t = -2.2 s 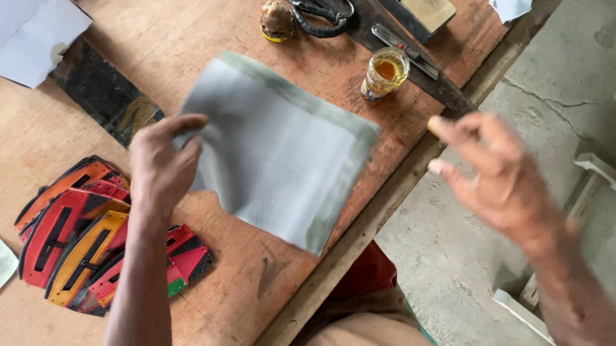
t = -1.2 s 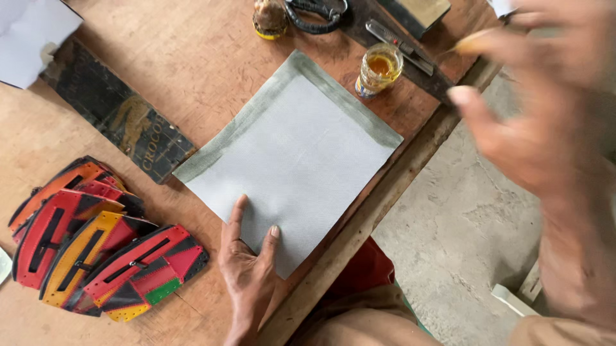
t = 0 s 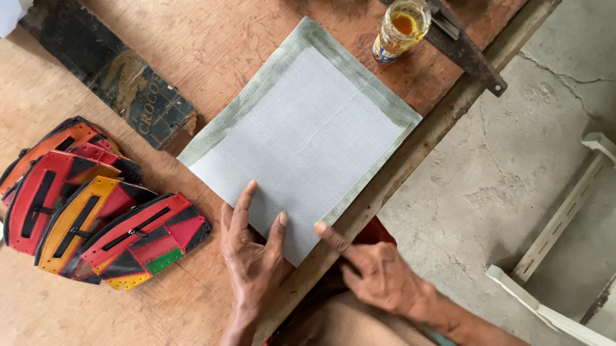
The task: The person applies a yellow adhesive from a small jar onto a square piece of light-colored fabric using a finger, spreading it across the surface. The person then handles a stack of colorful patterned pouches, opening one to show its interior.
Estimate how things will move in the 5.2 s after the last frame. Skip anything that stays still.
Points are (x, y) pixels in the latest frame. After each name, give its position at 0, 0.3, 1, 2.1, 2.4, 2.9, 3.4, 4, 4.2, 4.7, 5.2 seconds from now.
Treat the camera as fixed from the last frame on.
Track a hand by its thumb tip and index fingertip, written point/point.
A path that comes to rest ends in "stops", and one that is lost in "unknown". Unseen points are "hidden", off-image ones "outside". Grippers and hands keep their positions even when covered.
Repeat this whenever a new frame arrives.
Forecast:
left hand: (281, 218)/(252, 185) (275, 220)/(245, 186) (270, 215)/(246, 178) (272, 212)/(249, 172) (273, 204)/(242, 164) (273, 209)/(244, 169) (267, 204)/(240, 167) (267, 204)/(242, 168) (269, 206)/(245, 169) (269, 208)/(247, 171) (238, 192)/(215, 152)
right hand: (341, 260)/(326, 225) (368, 231)/(379, 162) (337, 282)/(306, 251) (430, 173)/(409, 128) (438, 131)/(455, 55) (416, 66)/(408, 34) (501, 99)/(576, 18) (381, 219)/(369, 151) (366, 248)/(341, 184) (364, 257)/(311, 234) (413, 203)/(373, 161)

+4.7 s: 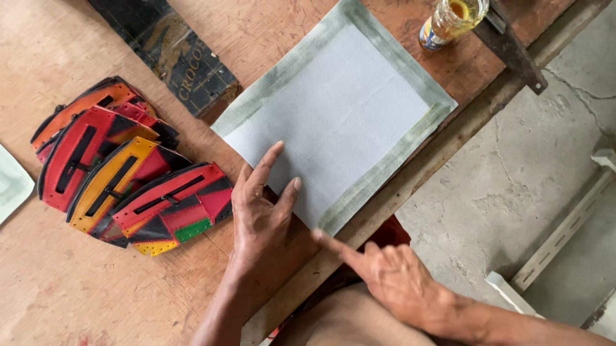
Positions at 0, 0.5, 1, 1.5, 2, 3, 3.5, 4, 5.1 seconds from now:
square light grey fabric piece: (334, 115) (331, 126) (327, 123) (303, 125) (316, 100) (321, 96) (324, 101) (326, 102) (322, 109)
left hand: (295, 186)/(277, 147) (268, 166)/(249, 125) (286, 98)/(284, 82) (254, 120)/(262, 85) (280, 123)/(246, 82) (312, 157)/(262, 106) (314, 161)/(269, 104) (311, 163)/(267, 107) (311, 168)/(268, 113)
right hand: (381, 245)/(333, 216) (434, 196)/(400, 151) (459, 166)/(449, 102) (475, 86)/(475, 36) (481, 47)/outside (446, 171)/(449, 107) (431, 183)/(435, 120) (370, 239)/(357, 191) (429, 189)/(434, 135)

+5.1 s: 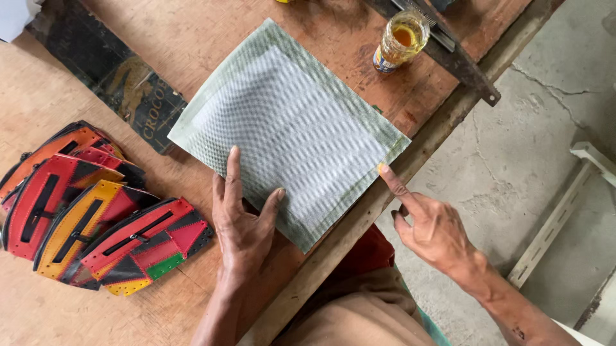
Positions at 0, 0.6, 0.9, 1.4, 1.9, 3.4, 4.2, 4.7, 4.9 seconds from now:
square light grey fabric piece: (287, 135) (286, 132) (287, 131) (285, 131) (283, 131) (286, 128) (288, 129) (298, 118) (291, 126)
left hand: (281, 194)/(230, 146) (279, 192)/(227, 146) (279, 191)/(230, 143) (274, 186)/(226, 141) (271, 188)/(229, 143) (269, 185)/(232, 144) (271, 188)/(237, 144) (285, 190)/(253, 138) (292, 184)/(255, 132)
right hand: (403, 202)/(399, 151) (387, 220)/(363, 176) (358, 256)/(319, 222) (433, 93)/(426, 44) (424, 69)/(417, 32) (385, 206)/(396, 121) (413, 189)/(373, 147) (430, 165)/(432, 120) (441, 87)/(443, 26)

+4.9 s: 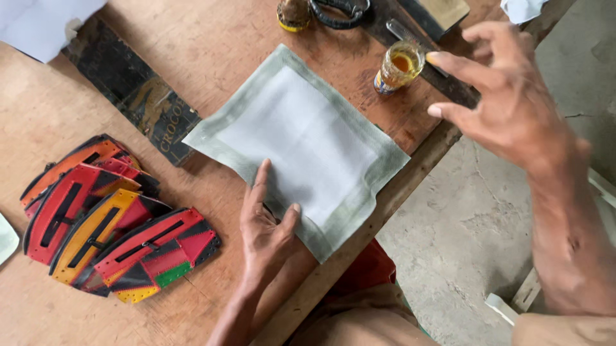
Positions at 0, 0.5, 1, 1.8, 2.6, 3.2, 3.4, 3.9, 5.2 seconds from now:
square light grey fabric piece: (298, 151) (290, 168) (314, 144) (315, 144) (318, 141) (317, 146) (327, 143) (326, 153) (324, 151)
left hand: (298, 205)/(266, 156) (286, 232)/(251, 192) (305, 209)/(275, 160) (308, 210)/(279, 160) (299, 197)/(276, 152) (292, 203)/(284, 154) (301, 200)/(292, 153) (304, 215)/(295, 166) (286, 199)/(273, 161)
right hand: (434, 118)/(434, 67) (410, 107)/(396, 76) (447, 109)/(450, 62) (368, 291)/(334, 224) (387, 241)/(339, 208) (437, 178)/(429, 129) (432, 163)/(454, 132) (447, 135)/(458, 73) (423, 205)/(403, 140)

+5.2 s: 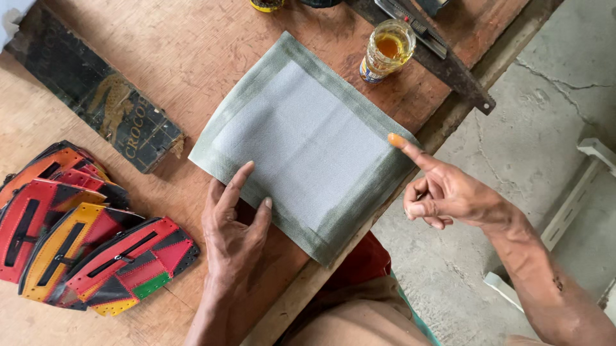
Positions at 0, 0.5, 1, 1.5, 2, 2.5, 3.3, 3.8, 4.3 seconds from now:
left hand: (266, 203)/(249, 163) (267, 203)/(249, 165) (266, 205)/(248, 167) (267, 203)/(250, 167) (266, 204)/(253, 166) (275, 209)/(268, 167) (280, 215)/(240, 162) (278, 213)/(239, 160) (282, 210)/(243, 157)
right hand: (412, 210)/(394, 136) (350, 276)/(329, 206) (370, 253)/(332, 202) (385, 245)/(330, 211) (442, 190)/(406, 138) (398, 162)/(386, 115) (413, 93)/(397, 54) (414, 212)/(404, 134) (362, 279)/(331, 203)

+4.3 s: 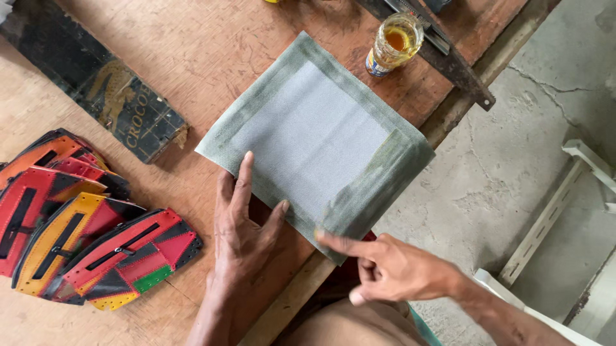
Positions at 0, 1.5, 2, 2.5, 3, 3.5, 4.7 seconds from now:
square light grey fabric piece: (317, 148) (316, 153) (318, 152) (318, 153) (305, 160) (333, 143) (320, 151)
left hand: (285, 207)/(246, 152) (276, 207)/(248, 161) (272, 206)/(256, 160) (276, 208)/(257, 161) (260, 215)/(238, 169) (291, 199)/(271, 153) (274, 209)/(262, 162)
right hand: (364, 277)/(333, 200) (423, 201)/(382, 156) (438, 202)/(395, 154) (397, 220)/(377, 169) (417, 84)/(402, 45) (419, 74)/(403, 34) (357, 268)/(325, 203)

